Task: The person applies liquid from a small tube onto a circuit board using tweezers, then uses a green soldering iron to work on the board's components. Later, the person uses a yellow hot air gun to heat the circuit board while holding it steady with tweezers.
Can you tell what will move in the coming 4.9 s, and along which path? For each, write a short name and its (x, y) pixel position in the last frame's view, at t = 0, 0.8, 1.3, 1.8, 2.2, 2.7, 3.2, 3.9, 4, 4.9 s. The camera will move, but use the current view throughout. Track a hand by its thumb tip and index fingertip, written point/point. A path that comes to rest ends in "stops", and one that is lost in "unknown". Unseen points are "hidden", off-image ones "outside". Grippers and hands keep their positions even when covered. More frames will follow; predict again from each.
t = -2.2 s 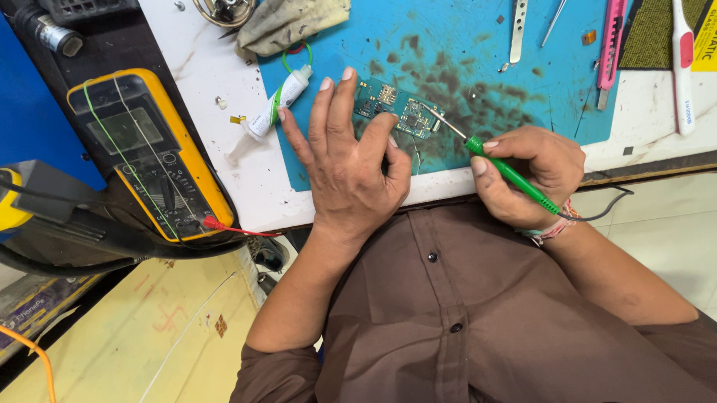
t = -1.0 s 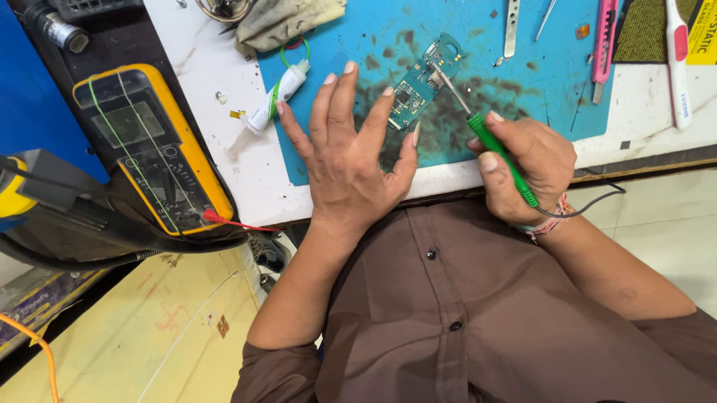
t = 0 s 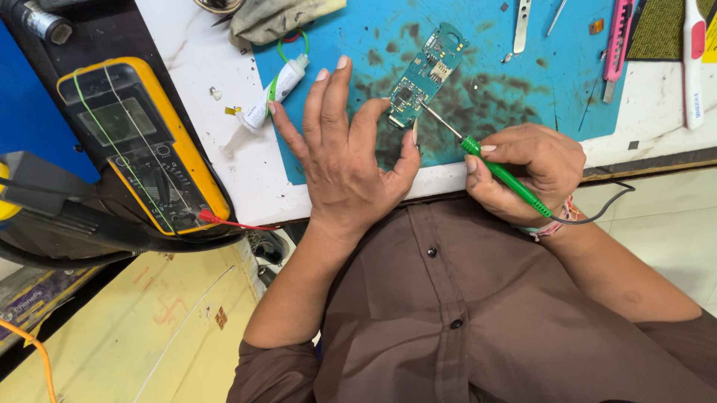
green circuit board: (426, 75) (427, 75) (427, 75) (427, 75) (427, 75) (427, 75) (427, 76) (425, 74) (426, 79) (430, 90)
green soldering iron: (488, 160) (489, 161) (489, 160) (489, 162) (489, 162) (489, 161) (489, 161) (499, 149) (499, 148) (494, 146)
right hand: (467, 157)/(493, 151) (468, 156)/(492, 152) (467, 155)/(494, 152) (469, 156)/(493, 152) (469, 157)/(493, 152) (469, 156)/(494, 152) (469, 156)/(493, 151) (485, 146)/(507, 138) (486, 146)/(507, 136) (480, 142)/(495, 140)

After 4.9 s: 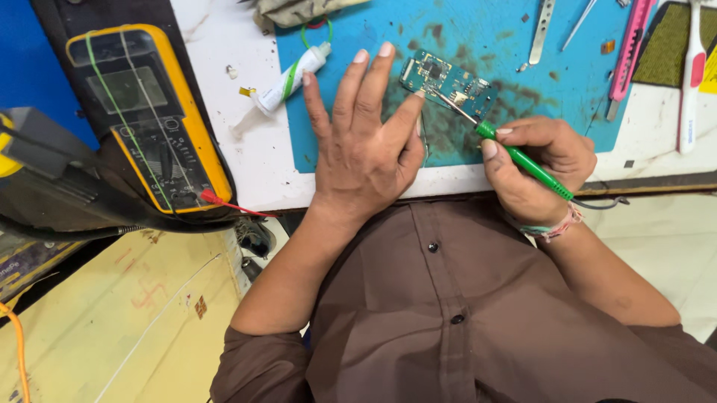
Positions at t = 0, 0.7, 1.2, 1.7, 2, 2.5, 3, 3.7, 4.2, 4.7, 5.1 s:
green soldering iron: (504, 146) (504, 144) (504, 143) (503, 144) (503, 144) (502, 143) (504, 141) (504, 141) (504, 142) (512, 135) (534, 137)
right hand: (490, 141)/(506, 140) (488, 139)/(504, 138) (488, 138)/(504, 136) (489, 139)/(505, 135) (488, 139)/(505, 134) (488, 137)/(505, 133) (490, 136)/(505, 132) (489, 138)/(504, 134) (490, 137)/(504, 133) (501, 132)/(518, 131) (518, 131)/(519, 111)

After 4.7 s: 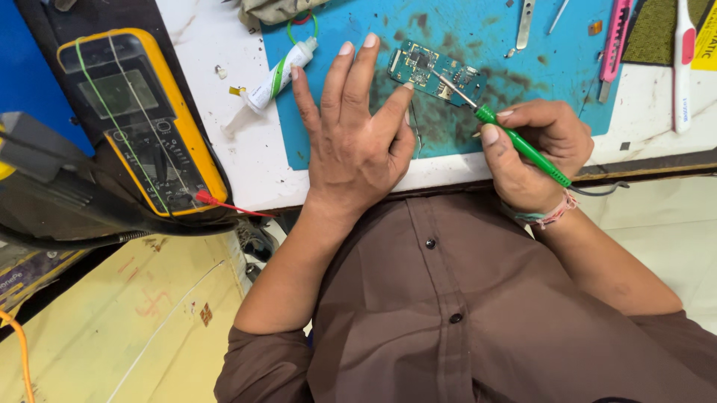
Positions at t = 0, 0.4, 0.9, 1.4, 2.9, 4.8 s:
green circuit board: (436, 74) (445, 86) (434, 97) (418, 89) (431, 72) (428, 100)
green soldering iron: (503, 128) (523, 128) (478, 120) (493, 126) (506, 119) hidden
left hand: (400, 118)/(405, 92) (408, 120)/(400, 108) (405, 122)/(395, 101) (433, 135)/(390, 82) (426, 126)/(410, 86) (428, 151)/(406, 108)
right hand: (492, 125)/(509, 124) (507, 123)/(507, 103) (446, 141)/(467, 94) (490, 127)/(492, 98) (490, 120)/(503, 110) outside

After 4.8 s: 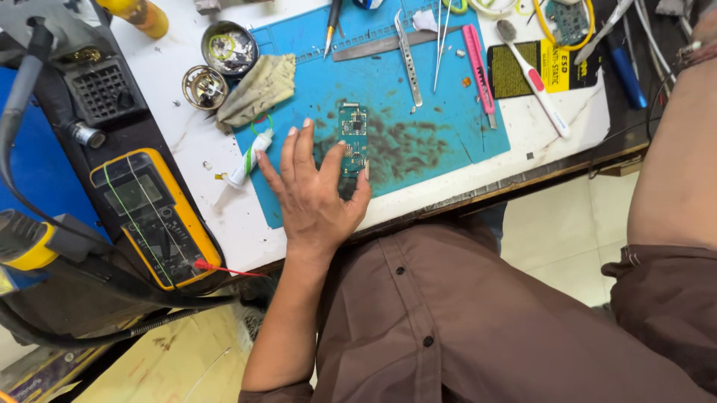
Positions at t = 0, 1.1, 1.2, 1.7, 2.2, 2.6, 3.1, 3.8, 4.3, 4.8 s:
green circuit board: (353, 137) (354, 136) (356, 136) (358, 137) (362, 136) (360, 139) (362, 138) (367, 133) stops
straight metal tweezers: (443, 36) (439, 47) (447, 52) (545, 48) (492, 85) (486, 20) (499, 36) stops
curved perforated metal tweezers: (408, 60) (408, 60) (408, 60) (408, 60) (408, 60) (408, 60) (430, 43) (445, 89) (442, 86) (464, 64)
left hand: (364, 171)/(340, 145) (367, 165)/(338, 142) (368, 165)/(337, 142) (364, 164)/(338, 138) (363, 167)/(340, 137) (364, 166)/(341, 136) (362, 164)/(342, 133) stops
right hand: outside (441, 54)/(457, 63) (446, 54)/(456, 61) (554, 51)/(551, 53) (464, 88)/(467, 76) (469, 46)/(487, 12) (426, 40)/(430, 29) (428, 88)/(434, 72) (425, 86)/(428, 73) (478, 65)/(467, 66)

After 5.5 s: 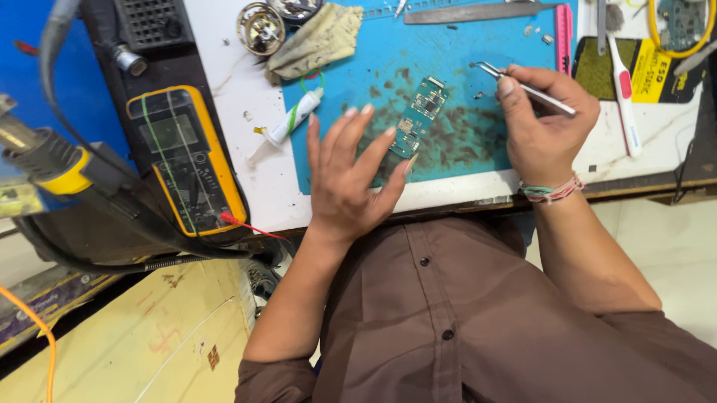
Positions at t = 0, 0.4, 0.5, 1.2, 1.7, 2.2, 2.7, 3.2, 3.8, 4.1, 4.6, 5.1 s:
curved perforated metal tweezers: (524, 88) (518, 94) (528, 95) (428, 230) (348, 157) (539, 121) (529, 91) (521, 85) (518, 80) (519, 80) (517, 79) (494, 102)
yellow and black hot air gun: (87, 188) (87, 188) (87, 188) (145, 200) (387, 184) (305, 137) (336, 32) (345, 25) stops
left hand: (403, 165)/(386, 130) (168, 242)/(130, 247) (154, 229)/(126, 237) (212, 248)/(174, 245) (387, 326)/(363, 281) (248, 128)/(249, 111) outside outside outside outside outside outside
right hand: (507, 80)/(511, 75) (499, 90)/(507, 79) (507, 90)/(514, 83) (417, 229)/(408, 226) (352, 208)/(340, 207) (553, 126)/(533, 90) (508, 89)/(517, 73) (501, 79)/(510, 67) (498, 74)/(505, 65) (498, 75)/(506, 63) (496, 75)/(505, 65) (475, 96)/(481, 84)

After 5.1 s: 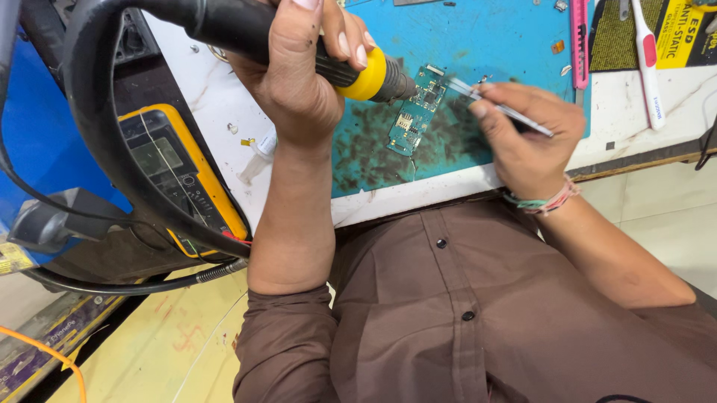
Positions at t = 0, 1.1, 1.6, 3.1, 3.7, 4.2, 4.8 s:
curved perforated metal tweezers: (502, 109) (474, 123) (473, 123) (473, 122) (471, 121) stops
left hand: outside/(313, 15) (309, 9)/(332, 25) (310, 9)/(337, 27) (314, 12)/(338, 28) (313, 10)/(332, 30) (313, 8)/(333, 34) (311, 7)/(329, 29)
right hand: (480, 103)/(487, 90) (452, 120)/(456, 106) (450, 122)/(456, 104) (451, 121)/(457, 104) (448, 119)/(454, 105) stops

